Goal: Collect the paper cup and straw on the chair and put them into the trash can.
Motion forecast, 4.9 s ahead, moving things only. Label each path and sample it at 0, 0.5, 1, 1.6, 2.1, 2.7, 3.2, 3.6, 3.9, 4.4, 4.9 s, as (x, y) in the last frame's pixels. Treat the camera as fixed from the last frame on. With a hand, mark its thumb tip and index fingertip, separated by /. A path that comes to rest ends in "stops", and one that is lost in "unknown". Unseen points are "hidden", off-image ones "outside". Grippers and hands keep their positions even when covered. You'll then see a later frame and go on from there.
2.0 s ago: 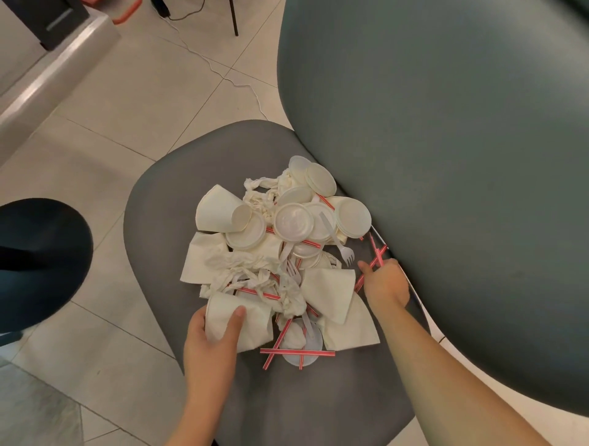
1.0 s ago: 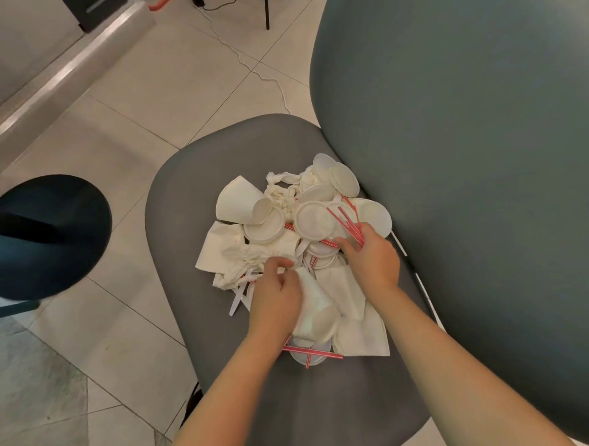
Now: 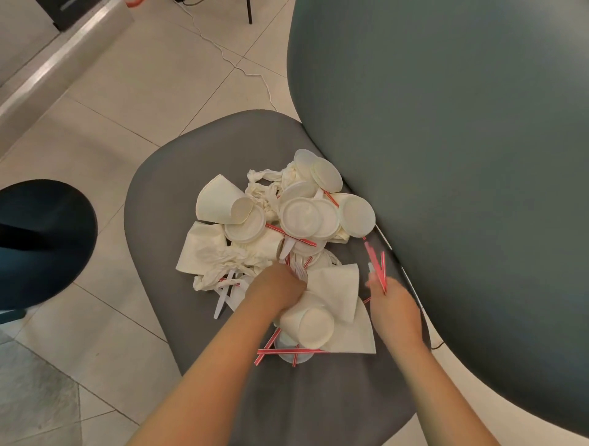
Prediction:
white paper cup: (308, 322) (290, 370) (290, 341) (292, 344) (304, 352) (295, 344) (298, 342) (306, 340) (310, 331) (320, 359) (328, 369)
white paper cup: (335, 290) (334, 292) (354, 303) (337, 302) (334, 298) (321, 286) (316, 291) (324, 291) (321, 280) (320, 306) (350, 292)
flattened paper cup: (353, 333) (353, 333) (353, 333) (344, 354) (353, 364) (342, 354) (341, 356) (340, 360) (349, 347) (365, 371) (380, 383)
bunch of red straws: (378, 267) (370, 282) (389, 302) (368, 305) (366, 291) (351, 281) (345, 283) (355, 288) (353, 279) (350, 296) (386, 291)
left hand: (299, 277)/(293, 287) (282, 296)/(280, 312) (301, 329)/(252, 327) (301, 331)/(277, 323) (316, 349)/(299, 334) (307, 345)/(290, 323) (311, 345)/(298, 321) (320, 344)/(296, 309) (322, 335)/(309, 303) (333, 359)/(320, 320) (344, 376)/(321, 338)
right hand: (374, 273)/(367, 289) (336, 297)/(349, 314) (357, 306)/(363, 311) (348, 305)/(351, 317) (342, 298)/(351, 298) (331, 289)/(335, 289) (325, 292)/(328, 294) (331, 294)/(327, 290) (329, 284)/(327, 287) (332, 307)/(328, 307) (363, 299)/(354, 299)

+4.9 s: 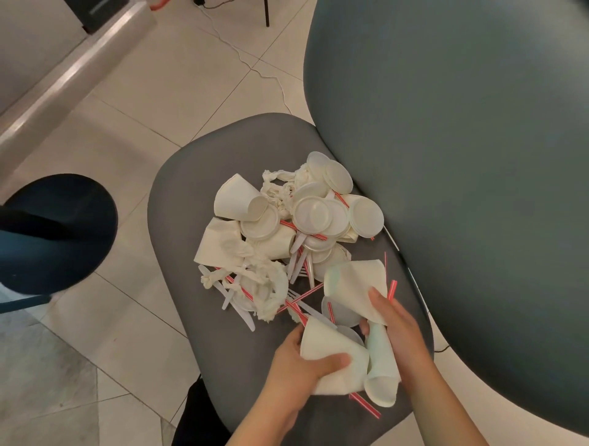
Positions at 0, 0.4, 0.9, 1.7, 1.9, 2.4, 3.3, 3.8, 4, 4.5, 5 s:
white paper cup: (333, 359) (355, 351) (365, 310) hidden hidden hidden outside outside outside hidden hidden
white paper cup: (356, 288) (389, 275) (424, 225) hidden hidden hidden outside outside outside hidden hidden
flattened paper cup: (381, 368) (416, 376) (456, 366) hidden hidden hidden outside outside hidden hidden hidden
bunch of red straws: (391, 289) (435, 280) (491, 238) hidden hidden hidden outside outside hidden hidden hidden
left hand: (348, 365)/(327, 330) (376, 363)/(348, 325) (397, 325)/(354, 267) unknown
right hand: (368, 295)/(360, 296) (401, 283)/(391, 283) (448, 238)/(413, 235) unknown

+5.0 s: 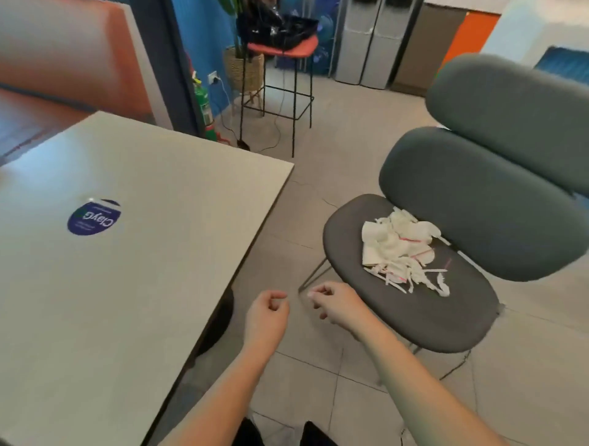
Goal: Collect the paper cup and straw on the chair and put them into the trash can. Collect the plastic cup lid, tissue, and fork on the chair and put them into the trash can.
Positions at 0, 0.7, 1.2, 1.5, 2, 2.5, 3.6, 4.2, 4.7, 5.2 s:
bunch of plastic lid, tissue and fork: (394, 274) (394, 274) (394, 274) (394, 274) (405, 276) (405, 274) (413, 277) (414, 275) (417, 271) (377, 255)
white plastic fork with red straw: hidden (439, 264) (439, 264) (439, 264) (442, 265) (453, 259) (447, 250) (454, 249) (448, 259) (424, 241)
left hand: (285, 303)/(287, 297) (395, 251)/(387, 257) (397, 239)/(375, 265) (393, 249)/(368, 278) (390, 264)/(377, 273) (394, 272)/(382, 269) (414, 265)/(404, 276) (421, 263)/(407, 272) (417, 265)/(416, 267) (374, 248)/(363, 256)
right hand: (309, 295)/(309, 299) (425, 265)/(427, 266) (437, 241)/(447, 241) (435, 265)/(450, 273) (435, 270)/(445, 263) (451, 256)/(447, 254) (434, 258)/(440, 264) (450, 262)/(452, 268) (435, 272)/(435, 274) (409, 255)/(409, 243)

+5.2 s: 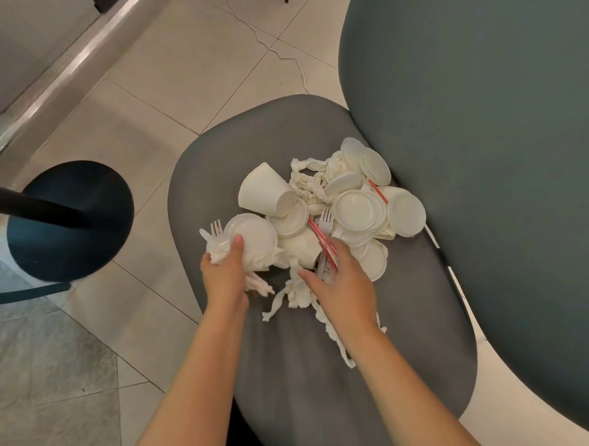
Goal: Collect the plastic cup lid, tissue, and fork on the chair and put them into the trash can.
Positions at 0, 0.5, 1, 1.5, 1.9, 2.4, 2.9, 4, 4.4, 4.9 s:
bunch of plastic lid, tissue and fork: (247, 244) (253, 244) (268, 253) (251, 281) (168, 291) outside hidden outside outside outside
white paper cup: (303, 246) (302, 250) (312, 256) (305, 281) (278, 301) outside hidden outside outside outside
white plastic fork with red straw: (329, 257) (313, 236) (327, 254) (317, 293) (311, 322) (15, 445) hidden outside outside outside
left hand: (233, 233)/(220, 239) (245, 232)/(223, 246) (264, 244)/(245, 247) (241, 273)/(238, 279) (150, 280)/(161, 287) outside unknown
right hand: (299, 268)/(323, 236) (298, 265)/(321, 233) (300, 277)/(332, 257) (283, 310)/(315, 286) (239, 357)/(286, 325) outside unknown

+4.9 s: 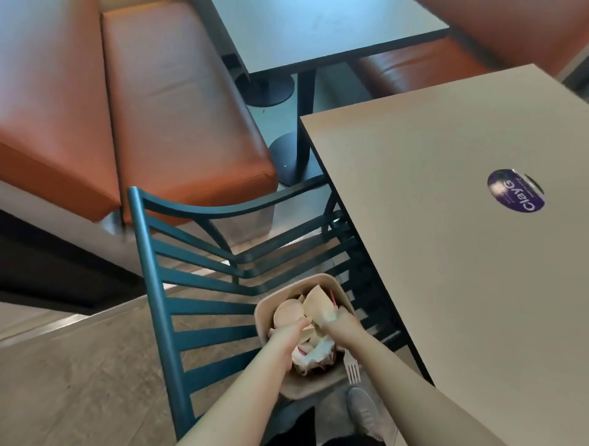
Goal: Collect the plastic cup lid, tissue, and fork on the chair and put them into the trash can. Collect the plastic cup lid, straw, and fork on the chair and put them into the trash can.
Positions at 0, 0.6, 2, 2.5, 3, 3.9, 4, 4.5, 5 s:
white plastic fork with red straw: (350, 363) (309, 322) hidden hidden hidden hidden hidden hidden hidden
left hand: (307, 315)/(276, 332) (302, 325)/(278, 317) outside outside outside outside outside outside outside
right hand: (319, 323)/(326, 317) (323, 318)/(326, 299) outside outside outside outside outside outside outside

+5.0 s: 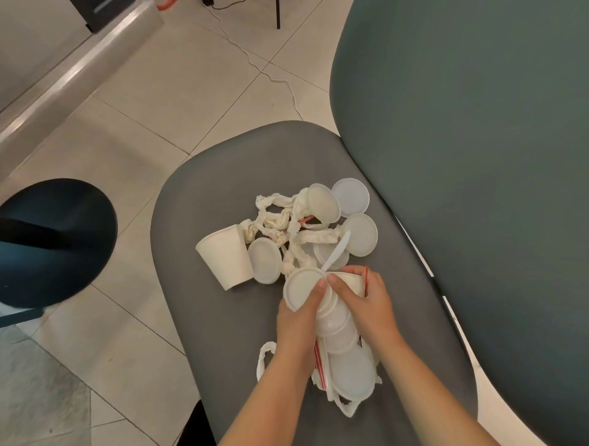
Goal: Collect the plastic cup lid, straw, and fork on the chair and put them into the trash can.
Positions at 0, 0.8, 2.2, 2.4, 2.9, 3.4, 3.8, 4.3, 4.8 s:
bunch of plastic lids, straws and cutlery: (327, 308) (352, 313) (562, 258) (433, 295) (373, 292) (389, 330) (395, 356) (387, 365) (393, 360)
left hand: (326, 283)/(317, 278) (354, 276)/(343, 275) unknown
right hand: (327, 279)/(338, 271) (353, 270)/(361, 270) outside (494, 272)/(474, 258) (390, 265)/(393, 261) (399, 304)/(403, 298) (405, 324)/(408, 321) (392, 336)/(385, 325) (391, 331)/(372, 327)

